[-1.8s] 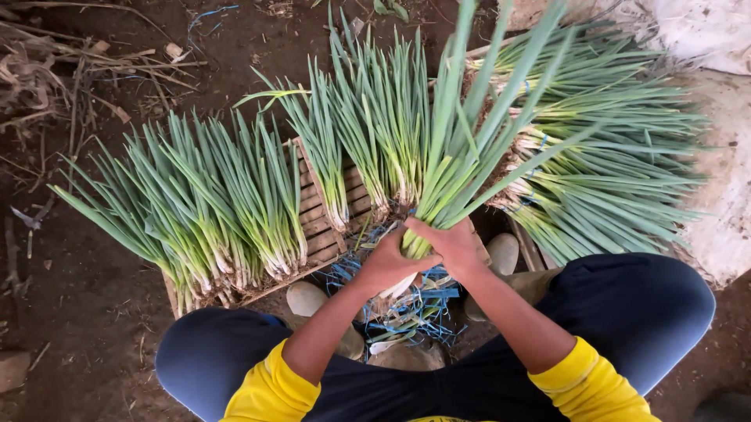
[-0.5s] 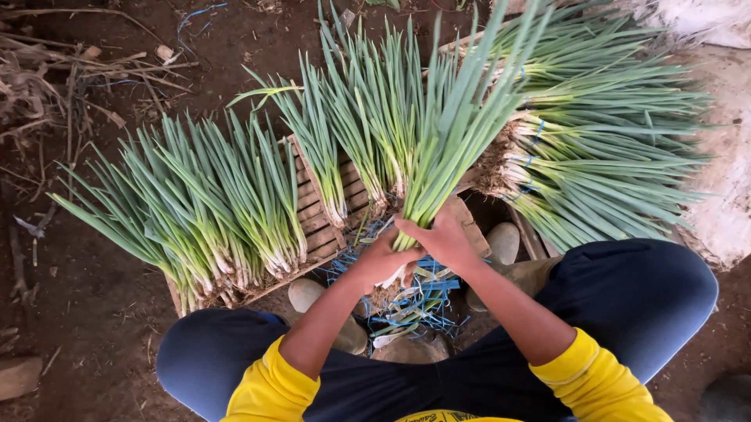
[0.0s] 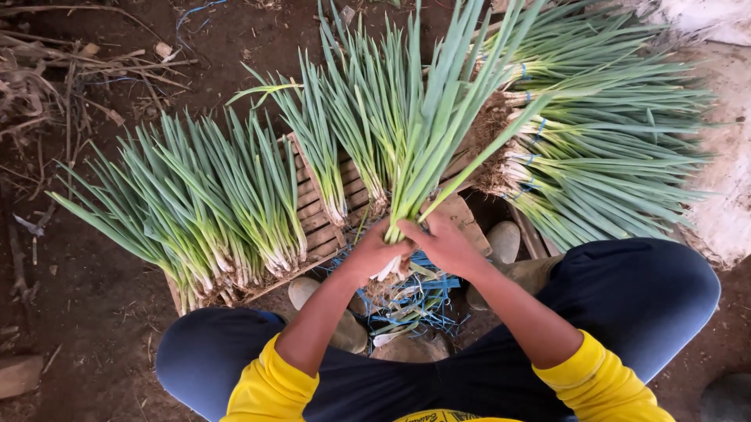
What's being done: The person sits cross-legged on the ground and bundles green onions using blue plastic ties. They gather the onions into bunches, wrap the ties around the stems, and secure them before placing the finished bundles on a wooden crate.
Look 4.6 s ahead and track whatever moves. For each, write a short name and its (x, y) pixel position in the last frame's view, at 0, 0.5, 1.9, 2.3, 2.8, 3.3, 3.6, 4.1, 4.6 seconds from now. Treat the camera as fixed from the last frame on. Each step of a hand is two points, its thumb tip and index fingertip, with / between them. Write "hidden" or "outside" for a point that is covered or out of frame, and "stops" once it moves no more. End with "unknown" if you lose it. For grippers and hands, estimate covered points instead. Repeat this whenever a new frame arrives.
bunch of green onions: (427, 166) (417, 163) (455, 168) (447, 164) (363, 158) (400, 151) (450, 171) stops
left hand: (415, 245)/(419, 232) (417, 244)/(416, 230) (407, 255)/(394, 239) (408, 250)/(392, 250) (390, 211)/(390, 224) (409, 222)/(401, 236) (425, 239)/(402, 238) (421, 237)/(395, 202) (426, 242)/(406, 197)
right hand: (404, 218)/(403, 210) (412, 215)/(410, 201) (397, 203)/(426, 208) (396, 209)/(415, 213) (419, 210)/(402, 205) (405, 217)/(401, 215) (414, 220)/(412, 208) (404, 241)/(399, 211) (409, 245)/(403, 213)

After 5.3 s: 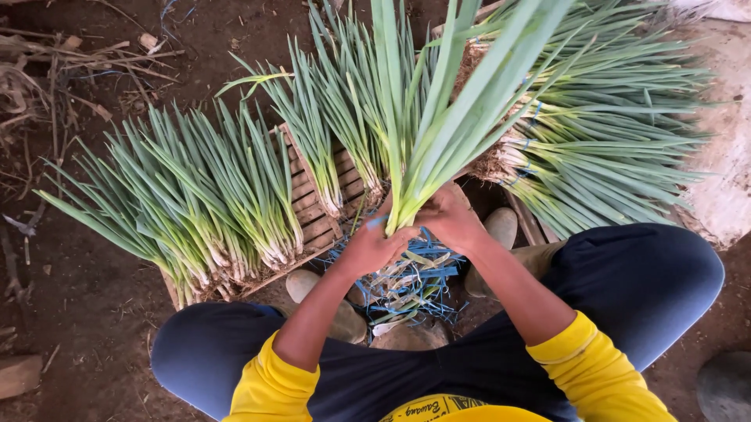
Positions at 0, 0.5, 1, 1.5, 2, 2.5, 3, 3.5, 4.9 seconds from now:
bunch of green onions: (425, 155) (416, 154) (433, 157) (432, 158) (395, 146) (374, 141) (375, 157) (376, 167) (377, 171)
blue plastic tie: (375, 223) (377, 226) (378, 230) (378, 220) (378, 210) (382, 207) (373, 201) (379, 217) (380, 220)
left hand: (413, 224)/(418, 217) (411, 227)/(410, 217) (418, 231)/(415, 210) (422, 234)/(411, 203) (399, 212)/(398, 224) (382, 192)/(385, 215) (383, 197)/(387, 219) (377, 205)/(386, 227) (373, 222)/(378, 231)
right hand: (406, 226)/(401, 203) (405, 226)/(401, 202) (411, 223)/(407, 195) (402, 221)/(401, 202) (400, 218)/(401, 212) (399, 217)/(396, 213) (392, 217)/(390, 211) (394, 225)/(386, 219) (386, 229)/(383, 224)

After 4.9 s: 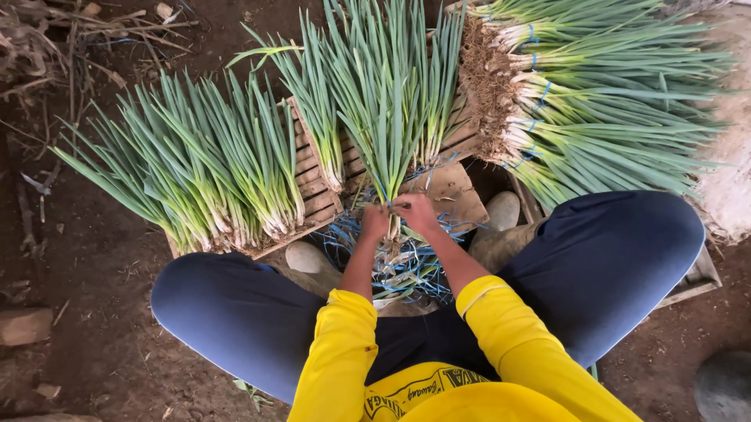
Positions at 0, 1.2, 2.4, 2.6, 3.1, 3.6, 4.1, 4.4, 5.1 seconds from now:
left hand: (380, 202)/(384, 212) (390, 215)/(384, 211) (390, 213)/(385, 210) (388, 213)/(382, 206) (386, 214)/(384, 196) (386, 209)/(383, 192) (387, 212)/(384, 195) (389, 211)/(385, 195) (390, 209)/(386, 204)

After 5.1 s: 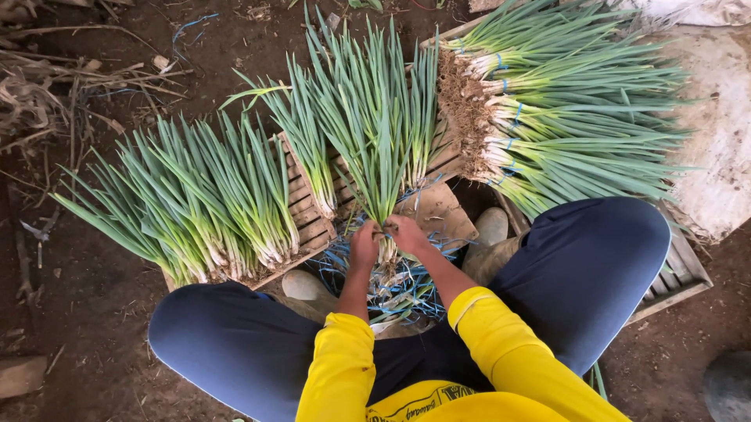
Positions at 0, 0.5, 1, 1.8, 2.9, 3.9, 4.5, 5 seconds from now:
left hand: (383, 232)/(378, 228) (380, 231)/(380, 229) (380, 232)/(380, 229) (377, 234)/(380, 230) (381, 234)/(381, 233) (367, 235)/(371, 235) (372, 238)/(373, 240) (374, 239)/(374, 238)
right hand: (389, 230)/(385, 224) (383, 237)/(388, 228) (387, 234)/(384, 232) (390, 231)/(388, 228) (385, 238)/(390, 229) (394, 240)/(397, 242) (391, 240)/(391, 239) (386, 238)/(392, 235)

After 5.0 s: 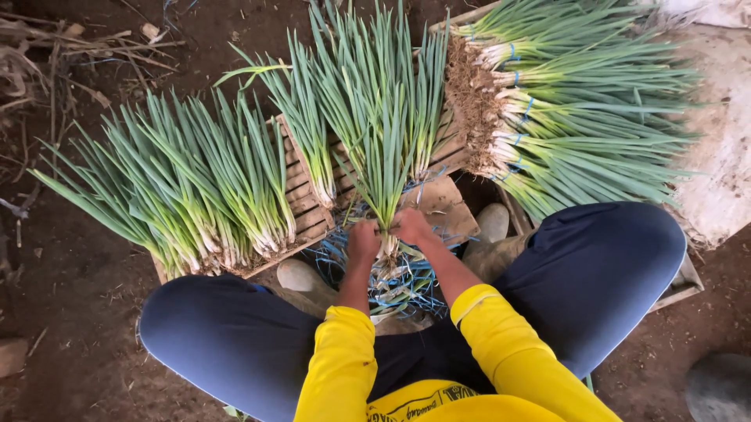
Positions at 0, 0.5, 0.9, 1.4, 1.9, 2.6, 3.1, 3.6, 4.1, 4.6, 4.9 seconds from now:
left hand: (377, 233)/(377, 233) (376, 230)/(375, 225) (375, 230)/(374, 226) (375, 231)/(374, 231) (376, 230)/(375, 228) (376, 222)/(378, 220) (380, 224)/(381, 224) (381, 225)/(380, 224) (381, 225)/(379, 223) (379, 226)/(379, 221) (379, 226)/(378, 216)

